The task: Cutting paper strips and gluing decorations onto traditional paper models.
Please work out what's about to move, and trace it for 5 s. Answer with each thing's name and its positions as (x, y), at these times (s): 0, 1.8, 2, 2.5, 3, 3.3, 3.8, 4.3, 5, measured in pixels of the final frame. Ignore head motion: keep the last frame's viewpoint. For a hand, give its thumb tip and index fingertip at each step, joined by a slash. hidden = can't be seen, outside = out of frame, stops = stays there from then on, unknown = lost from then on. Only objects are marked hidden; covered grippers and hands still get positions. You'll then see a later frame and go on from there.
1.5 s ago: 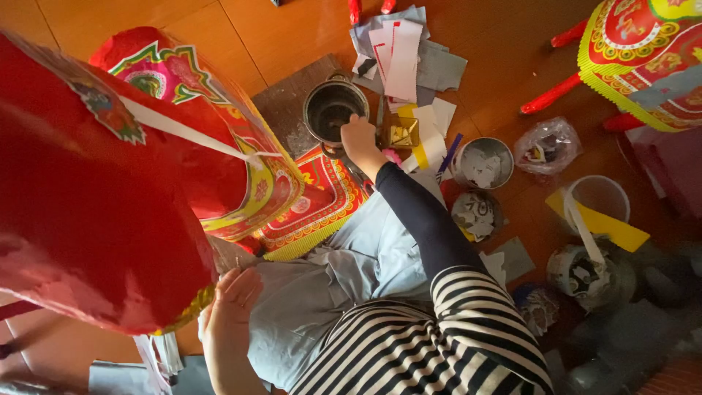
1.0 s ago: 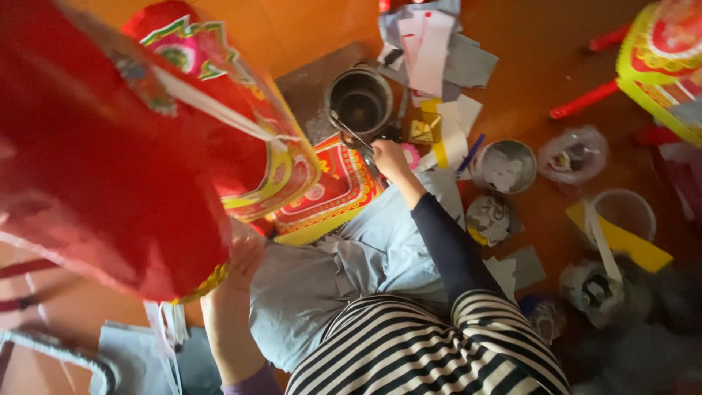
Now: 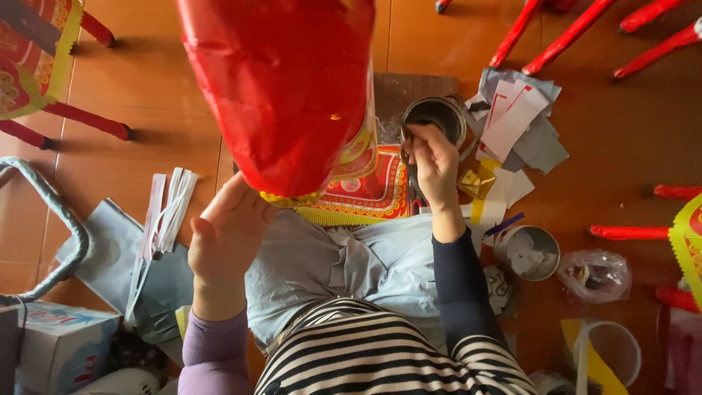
red paper horse model: (302, 99) (410, 89) (383, 95) stops
left hand: (190, 221)/(257, 162) (308, 182)/(298, 159) (281, 162)/(274, 146) (297, 95)/(284, 83) (260, 129)/(220, 97) (172, 236)/(157, 230) (187, 259)/(190, 267) (242, 199)/(240, 194) (255, 188)/(253, 185)
right hand: (418, 135)/(409, 127) (535, 58)/(536, 10) (491, 135)/(491, 103) (454, 179)/(460, 161) (455, 200)/(460, 189) (464, 202)/(462, 192) (452, 192)/(456, 198) (542, 255)/(541, 254) (502, 221)/(499, 226)

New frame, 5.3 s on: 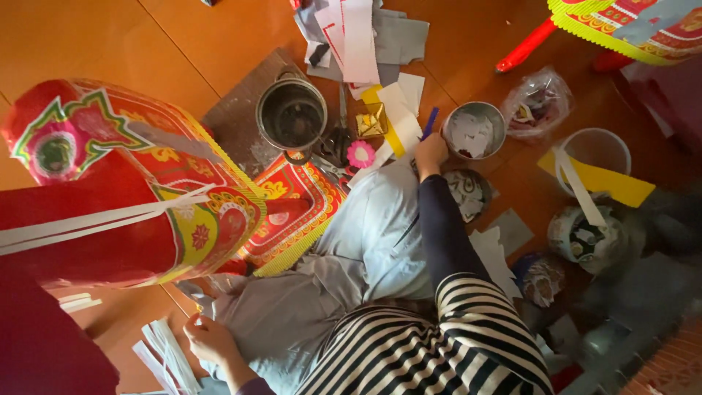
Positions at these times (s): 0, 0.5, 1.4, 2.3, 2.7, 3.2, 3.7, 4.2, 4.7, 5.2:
long blue zigzag paper strip: (430, 123) (388, 161) (271, 265) (243, 300) (263, 278) (257, 284) (240, 305) (127, 341) (156, 317) (193, 259)
blue paper strip with white tip: hidden hidden hidden (447, 44) (434, 108) stops
left hand: (200, 318)/(198, 316) (202, 313)/(199, 311) (275, 267)/(273, 279) (233, 300)/(236, 302) (271, 285)/(264, 290) (137, 381)/(122, 383) outside outside outside (16, 323)/(30, 323)
right hand: (423, 137)/(428, 141) (424, 130)/(431, 126) (298, 255)/(285, 247) (455, 80)/(453, 70) (266, 282)/(257, 268) (307, 241)/(308, 228) (366, 169)/(376, 157) (350, 174)/(364, 163) (365, 158)/(376, 149) (255, 158)/(252, 147)

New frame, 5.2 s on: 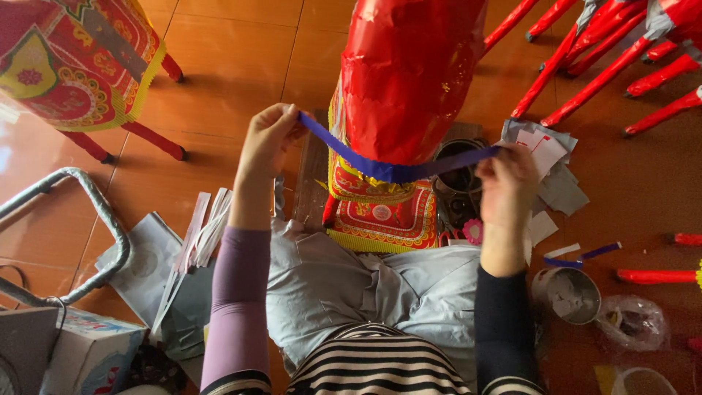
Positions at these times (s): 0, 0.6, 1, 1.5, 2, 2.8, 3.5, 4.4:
long blue zigzag paper strip: (393, 172) (363, 170) (363, 171) (360, 172) (364, 178) (403, 158) (393, 149) (372, 152)
left hand: (291, 108)/(295, 115) (323, 99)/(328, 89) (327, 94)/(335, 80) (326, 89)/(336, 72) (330, 90)/(336, 88) (384, 74)/(383, 76) (336, 97)/(353, 79) (326, 109)/(341, 98)
right hand: (498, 156)/(505, 149) (428, 103)/(423, 98) (419, 76)/(412, 73) (411, 87)/(412, 91) (416, 120)/(411, 107) (424, 151)/(422, 128) (468, 113)/(467, 91) (433, 113)/(424, 79)

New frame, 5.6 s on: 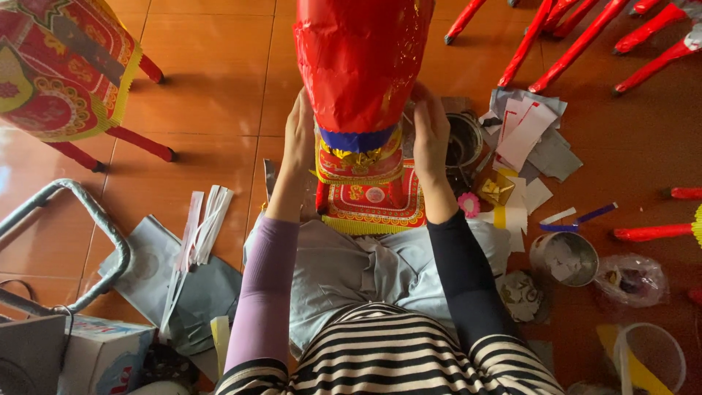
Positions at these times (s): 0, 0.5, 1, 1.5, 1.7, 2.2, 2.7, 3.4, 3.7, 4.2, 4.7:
white paper fringe tassel: hidden hidden hidden hidden hidden hidden hidden hidden hidden (189, 249) (176, 234)
left hand: (304, 94)/(324, 83) (321, 129)/(317, 108) (326, 132)/(314, 112) (326, 135)/(319, 116) (330, 128)/(320, 105) (329, 133)/(324, 116) (257, 193)/(254, 190) (214, 219)/(211, 211) (225, 207)/(220, 202) (205, 213)/(202, 212) (195, 220)/(188, 221)
right hand: (423, 101)/(407, 84) (401, 126)/(404, 126) (398, 115)/(404, 106) (410, 110)/(408, 102) (410, 112)/(407, 101) (407, 128)/(407, 120) (393, 202)/(396, 202) (449, 251)/(441, 256) (463, 252)/(450, 250) (458, 254)/(445, 249) (391, 258)/(380, 258)

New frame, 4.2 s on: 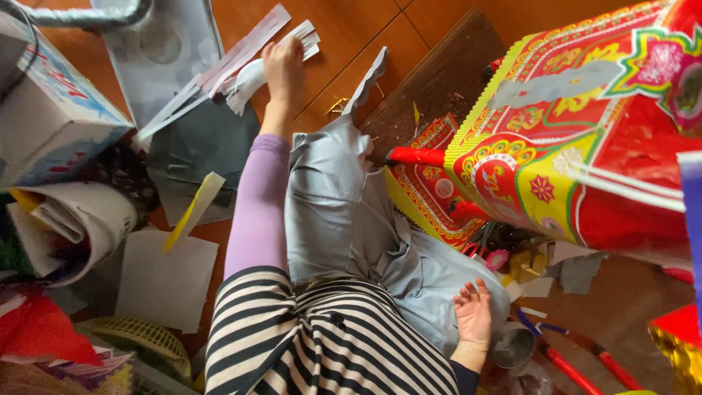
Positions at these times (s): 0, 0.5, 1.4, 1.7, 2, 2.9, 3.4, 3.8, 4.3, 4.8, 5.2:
white paper fringe tassel: (258, 75) (307, 94) (453, 224) (446, 250) (477, 276) (478, 225) (473, 220) (479, 224) (533, 242) (525, 247) (524, 245)
white paper fringe tassel: hidden hidden hidden hidden hidden (498, 235) (530, 204) (556, 179) (534, 251) (530, 234) (529, 226)
left hand: (302, 48)/(300, 44) (331, 86)/(324, 82) (433, 189)/(438, 185) (297, 87)/(300, 62) (300, 50)/(290, 4) (460, 199)/(458, 198) (458, 204)/(454, 205) (465, 211)/(469, 203) (524, 235)/(531, 225) (513, 244)/(520, 236) (515, 237)/(524, 225)
right hand: (491, 294)/(480, 277) (452, 266)/(441, 254) (469, 227)/(472, 221) (487, 255)/(487, 255) (490, 251)/(490, 245) (568, 216)/(567, 212) (559, 167)/(556, 168) (584, 184)/(577, 182) (570, 261)/(579, 256) (544, 272)/(559, 262) (543, 270)/(554, 261)

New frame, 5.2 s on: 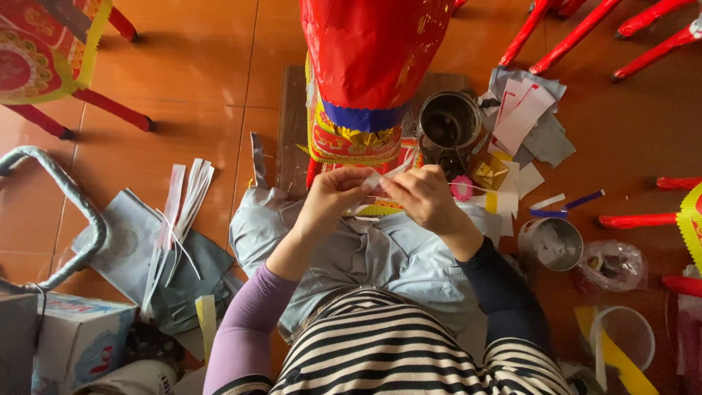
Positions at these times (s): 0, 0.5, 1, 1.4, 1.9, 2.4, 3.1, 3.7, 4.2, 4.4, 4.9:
white paper fringe tassel: (370, 184) (367, 178) (364, 167) (363, 157) (386, 153) (402, 147) (452, 150) (505, 154) stops
white paper fringe tassel: (404, 167) (424, 132) (410, 159) (399, 162) (414, 139) (412, 129) (397, 157) stops
left hand: (365, 184)/(370, 171) (310, 110)/(306, 96) (331, 109)/(329, 85) (325, 118)/(334, 85) (316, 124)/(318, 80) (315, 116)/(318, 74) (353, 169)/(322, 132) (333, 166)/(323, 162) (441, 133)/(426, 99) (424, 141)/(417, 108) (410, 144)/(409, 115)
right hand: (393, 189)/(384, 178) (434, 137)/(432, 116) (436, 117)/(438, 96) (437, 107)/(439, 96) (430, 122)/(420, 103) (419, 118)/(418, 96) (373, 188)/(387, 175) (398, 206)/(400, 205) (400, 210)/(399, 209) stops

